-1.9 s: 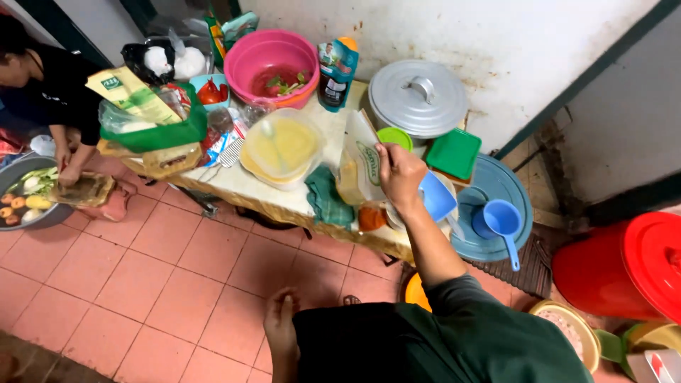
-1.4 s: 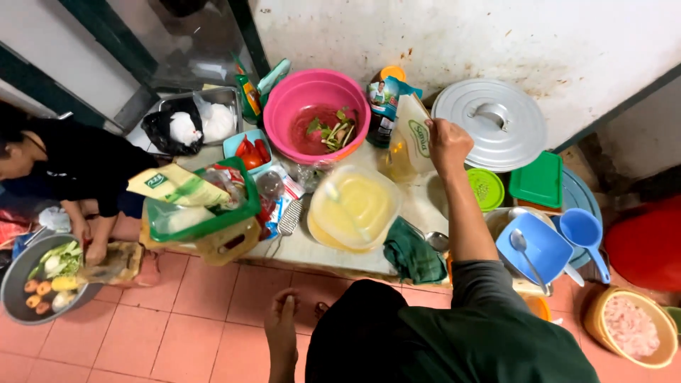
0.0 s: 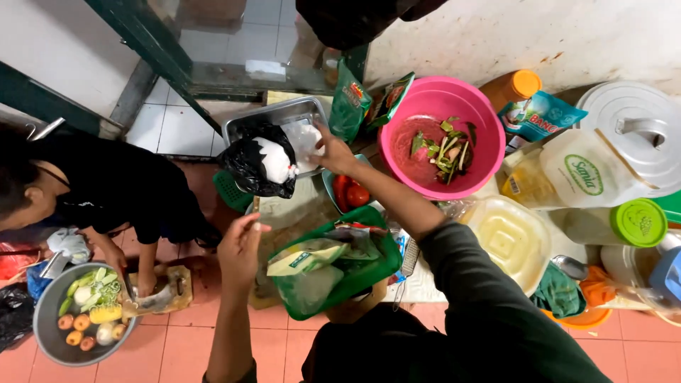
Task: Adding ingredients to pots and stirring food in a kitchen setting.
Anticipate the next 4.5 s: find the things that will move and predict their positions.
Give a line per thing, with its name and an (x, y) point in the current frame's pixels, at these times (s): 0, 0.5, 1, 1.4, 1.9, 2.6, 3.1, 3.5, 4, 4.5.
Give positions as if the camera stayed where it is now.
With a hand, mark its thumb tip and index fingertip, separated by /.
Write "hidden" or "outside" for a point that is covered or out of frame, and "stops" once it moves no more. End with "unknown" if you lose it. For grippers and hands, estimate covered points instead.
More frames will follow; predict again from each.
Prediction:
clear plastic bag of coconut milk: (303, 144) (307, 137) (334, 159) (400, 306) (386, 355) (480, 354) outside outside (305, 372) (293, 337)
green plastic tray of seasoning packets: (334, 263) (334, 263) (334, 263) (334, 263) (334, 263) (334, 263) (334, 263) (334, 263) (310, 238) (457, 171)
left hand: (257, 225)/(258, 214) (283, 190)/(267, 173) (281, 166)/(277, 150) (389, 275)/(387, 258) (381, 349)/(379, 343) (503, 345)/(508, 337) (568, 377)/(570, 373) outside/(436, 382) (289, 381)/(285, 377) (275, 350)/(274, 348)
right hand: (310, 158)/(313, 127) (312, 109)/(312, 115) (349, 115)/(345, 123) (417, 282)/(410, 278) (462, 325)/(458, 316) outside outside (465, 329)/(460, 315) (370, 214)/(373, 210) (517, 180)/(515, 176)

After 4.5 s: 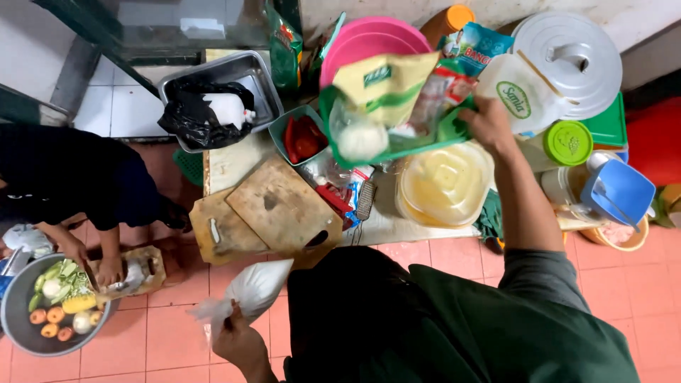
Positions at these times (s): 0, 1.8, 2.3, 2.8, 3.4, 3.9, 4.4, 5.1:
clear plastic bag of coconut milk: (253, 290) hidden hidden outside outside outside outside outside
red-handled knife: (328, 196) (490, 329) outside outside outside outside outside outside
right hand: (456, 118)/(455, 115) (475, 346)/(478, 339) outside outside outside outside outside outside

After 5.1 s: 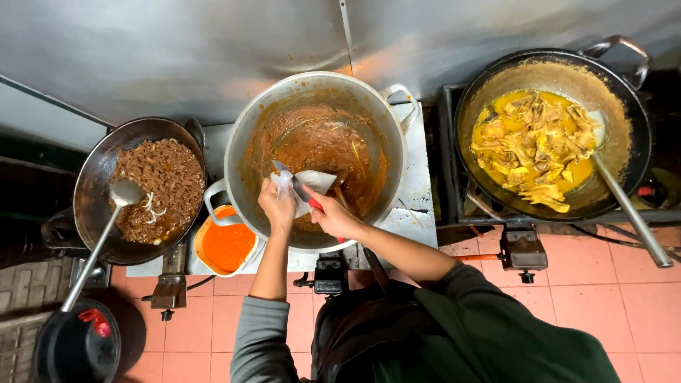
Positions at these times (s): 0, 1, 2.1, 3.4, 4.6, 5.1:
clear plastic bag of coconut milk: (309, 187) (294, 183) (274, 189) (283, 177) (271, 176) (276, 174)
red-handled knife: (303, 195) (295, 204) (263, 146) (280, 112) (287, 122) (261, 133)
left hand: (284, 185)/(287, 180) (269, 182)/(267, 176) (264, 180)/(263, 175) (257, 199)/(258, 197) (244, 177)/(247, 175) (255, 159)/(250, 149)
right hand: (316, 215)/(305, 186) (298, 213)/(287, 185) (275, 190)/(260, 161) (287, 141)/(288, 142) (288, 146)/(287, 146) (268, 159)/(269, 159)

